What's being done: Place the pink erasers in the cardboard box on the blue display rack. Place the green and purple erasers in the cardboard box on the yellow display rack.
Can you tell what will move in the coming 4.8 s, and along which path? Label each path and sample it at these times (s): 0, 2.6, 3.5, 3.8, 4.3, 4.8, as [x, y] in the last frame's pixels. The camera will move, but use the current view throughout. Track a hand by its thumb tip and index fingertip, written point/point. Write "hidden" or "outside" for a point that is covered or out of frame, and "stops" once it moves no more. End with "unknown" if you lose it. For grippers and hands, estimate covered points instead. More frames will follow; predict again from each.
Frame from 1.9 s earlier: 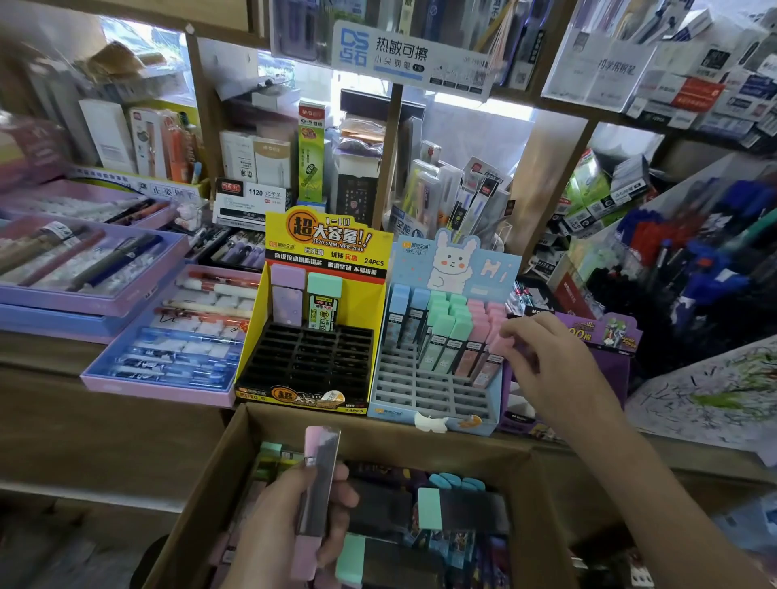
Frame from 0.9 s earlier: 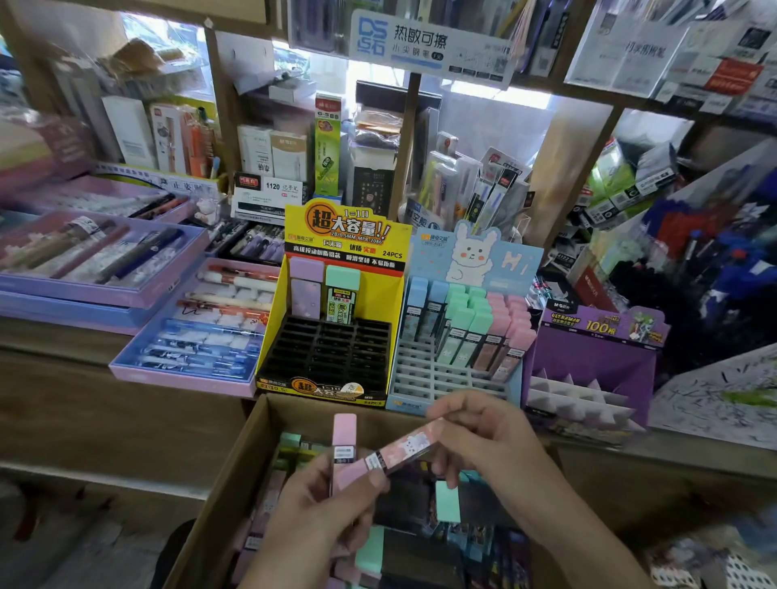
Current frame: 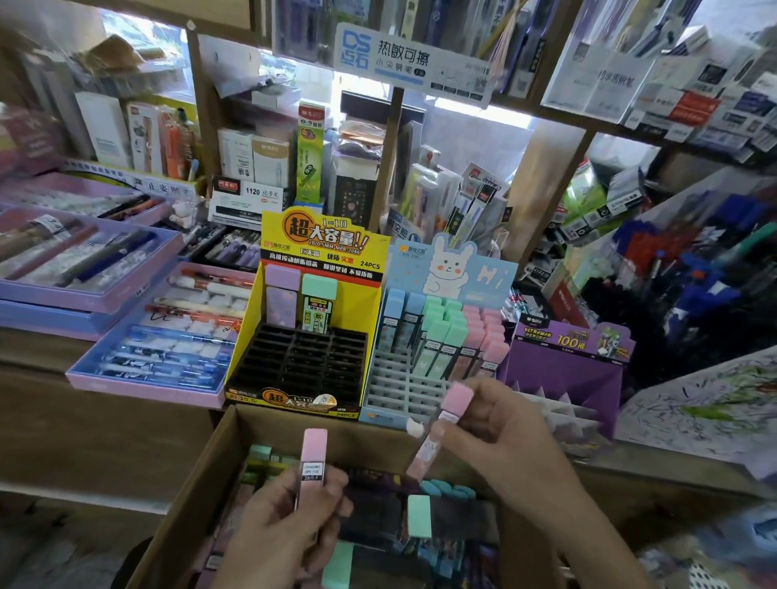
slim pink eraser case: [439, 431] [470, 365] [470, 365] hidden hidden hidden
slim pink eraser case: [312, 471] [399, 469] [487, 372] [470, 374] stops
left hand: [340, 488]/[351, 489] [368, 541]/[370, 533] [366, 540]/[355, 518] [368, 548]/[353, 528] [365, 555]/[348, 534] outside/[291, 575]
right hand: [430, 425]/[436, 409] [414, 442]/[413, 449] [501, 368]/[497, 353] [485, 371]/[485, 356] [486, 368]/[486, 355] [377, 558]/[368, 541]

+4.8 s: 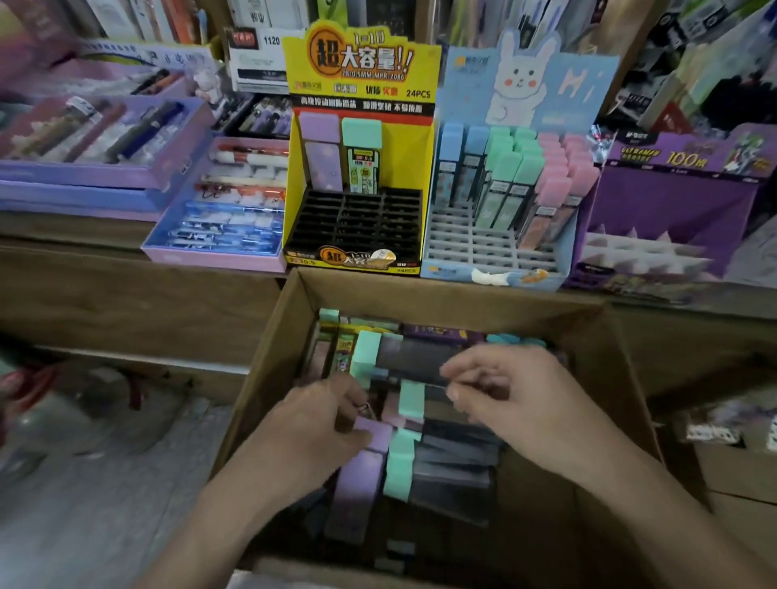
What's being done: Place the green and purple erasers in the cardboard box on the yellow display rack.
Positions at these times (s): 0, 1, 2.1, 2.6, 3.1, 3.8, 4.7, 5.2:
slim pink eraser case: [317, 362] [317, 362] [317, 362] [317, 362] hidden hidden [311, 339] [409, 346]
slim pink eraser case: hidden [303, 365] [303, 365] hidden hidden hidden hidden [402, 367]
slim green eraser case: hidden [416, 561] [379, 448] [289, 414] [284, 411] [283, 412] [286, 410] [321, 375]
slim green eraser case: hidden [388, 566] [363, 440] [301, 406] [294, 409] [295, 410] [299, 408] [335, 382]
left hand: [371, 431]/[370, 404] [384, 550]/[409, 512] [397, 454]/[389, 409] [316, 417]/[318, 397] [315, 429]/[318, 403] [315, 429]/[319, 397] [319, 429]/[320, 403] [351, 384]/[350, 377]
right hand: [448, 389]/[438, 375] [427, 567]/[434, 571] [379, 431]/[359, 413] [339, 380]/[325, 379] [313, 384]/[293, 376] [312, 372]/[300, 360] [305, 357]/[291, 353] [400, 347]/[380, 338]

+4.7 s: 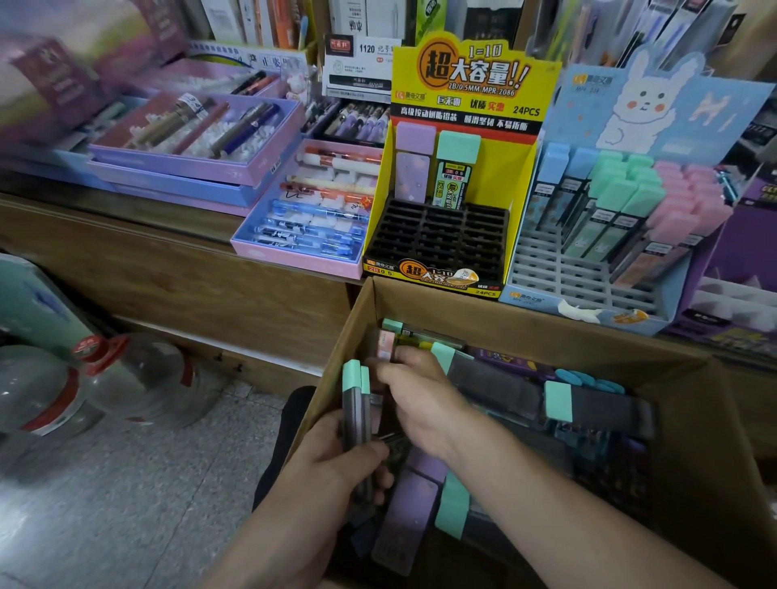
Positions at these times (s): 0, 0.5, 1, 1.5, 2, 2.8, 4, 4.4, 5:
slim pink eraser case: [385, 352] [501, 379] [538, 384] [600, 386] [715, 307] [734, 247] [725, 242] stops
slim pink eraser case: hidden [483, 398] [510, 418] [485, 419] [487, 413] [486, 414] [490, 410] [502, 393] [544, 371]
slim green eraser case: [353, 421] [395, 392] [452, 362] [445, 366] [439, 363] [439, 362] [441, 364] [439, 359] [446, 364]
slim green eraser case: [367, 421] [409, 402] [461, 366] [435, 357] [428, 350] [427, 348] [428, 350] [424, 347] [434, 354]
left hand: [385, 447]/[387, 420] [424, 406]/[425, 399] [504, 362]/[503, 381] [481, 357]/[474, 361] [478, 354]/[475, 363] [474, 359]/[471, 366] [474, 352]/[471, 361] [473, 350]/[477, 356] [482, 364]/[478, 363]
right hand: [370, 367]/[357, 362] [480, 375]/[457, 362] [512, 385]/[491, 361] [572, 365]/[567, 353] [704, 309]/[717, 288] [762, 233]/[754, 220] [733, 255]/[743, 234] [520, 413]/[528, 381] [572, 382]/[561, 353]

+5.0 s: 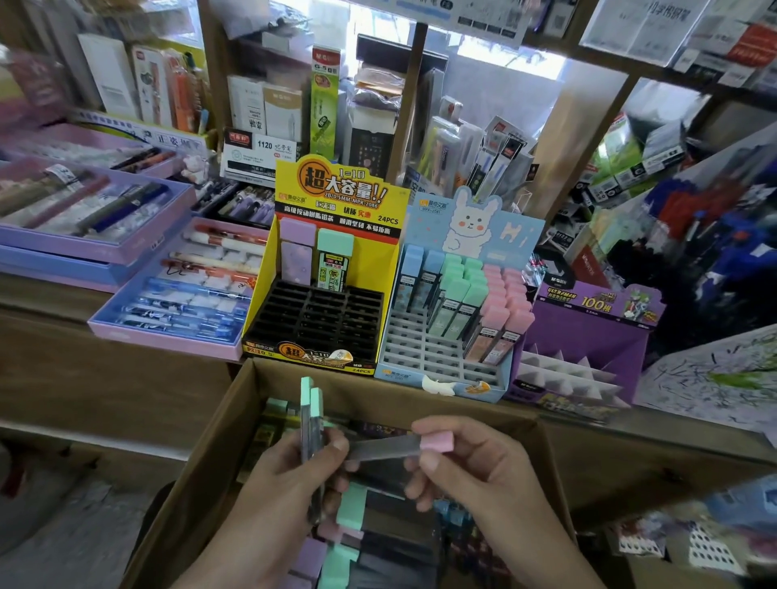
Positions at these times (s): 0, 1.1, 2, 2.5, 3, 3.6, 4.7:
slim pink eraser case: [398, 447] [520, 346] [493, 341] [487, 338] stops
slim green eraser case: [316, 447] [323, 452] [331, 457] [360, 474] [369, 482] [488, 385] [469, 319]
slim green eraser case: [305, 437] [334, 452] [345, 451] [332, 439] [349, 438] [333, 441] [331, 452]
left hand: [347, 445]/[349, 441] [336, 442]/[359, 454] [346, 449]/[365, 451] [373, 471]/[380, 453] [372, 456]/[393, 459] [356, 454]/[375, 467] [351, 442]/[372, 465]
right hand: [419, 456]/[412, 429] [534, 341]/[529, 331] [512, 340]/[515, 313] [403, 427]/[396, 393] [402, 432]/[398, 416] [528, 368]/[521, 361] [487, 297]/[485, 287]

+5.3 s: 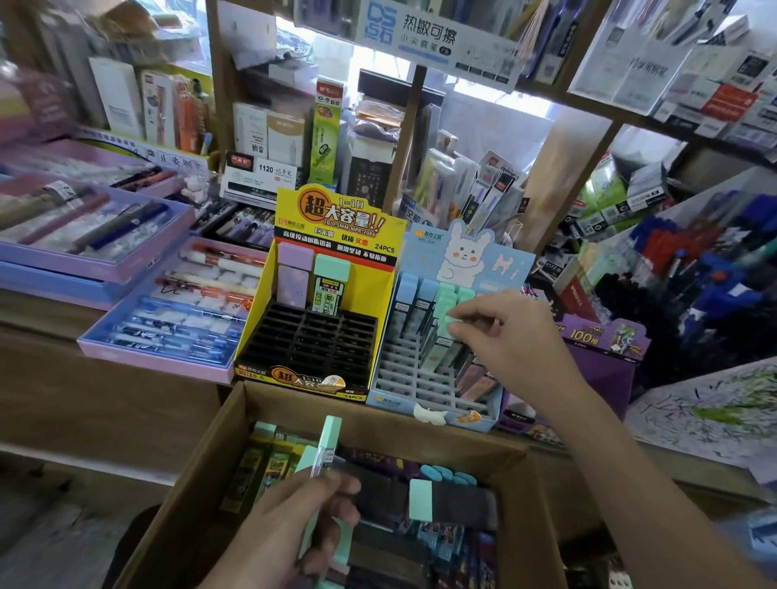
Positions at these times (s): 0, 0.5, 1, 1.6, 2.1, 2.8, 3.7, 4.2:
slim green eraser case: [319, 480] [317, 483] [344, 498] [454, 377] [469, 338] [458, 344] stops
left hand: [340, 469]/[363, 492] [332, 456]/[365, 493] [356, 461]/[402, 506] [359, 542]/[354, 498] [352, 544]/[353, 496] [360, 546]/[362, 483] [362, 550]/[360, 492] [348, 555]/[343, 528]
right hand: [454, 326]/[449, 316] [457, 320]/[451, 323] [365, 444]/[356, 422] [471, 360]/[471, 343] [487, 318]/[485, 306] [469, 334]/[471, 329] [503, 361]/[495, 346] [495, 410]/[482, 401]

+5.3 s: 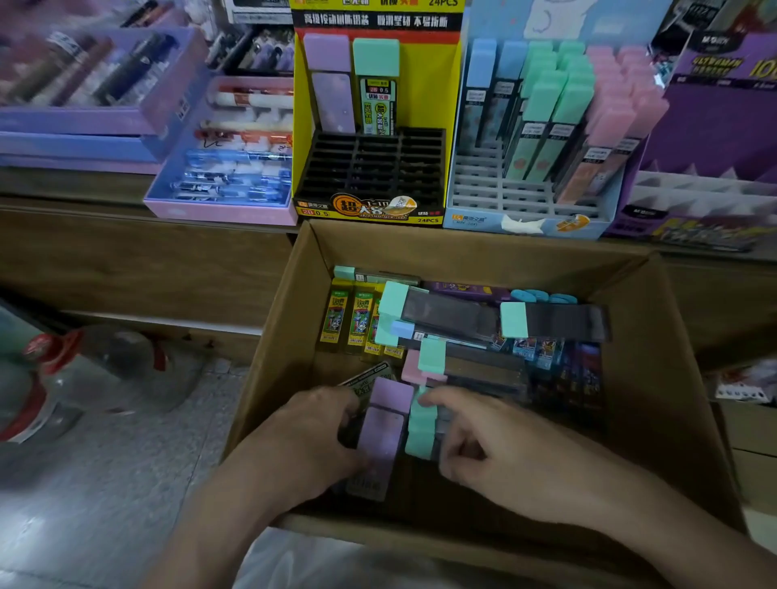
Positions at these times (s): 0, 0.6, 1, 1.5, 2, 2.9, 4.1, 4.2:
wide purple eraser case: [379, 438] [433, 468] [443, 458] [473, 419] stops
bunch of slim blue eraser cases: hidden [379, 451] [379, 451] [378, 449] [374, 426] [339, 325] [352, 301] [362, 292]
slim green eraser case: [374, 278] [374, 278] [374, 278] [374, 278] [374, 278] [362, 276] [394, 253] [414, 244]
left hand: [379, 450]/[364, 424] [377, 466]/[374, 424] [389, 456]/[366, 430] [388, 445]/[369, 416] [392, 425]/[359, 432] [345, 330]/[333, 346] [363, 302]/[365, 300] [371, 296]/[374, 291]
right hand: [433, 460]/[409, 391] [470, 445]/[482, 449] [467, 410]/[469, 407] [394, 479]/[384, 439] [391, 458]/[382, 425] [371, 292]/[362, 273] [397, 252]/[391, 247] [417, 246]/[413, 240]

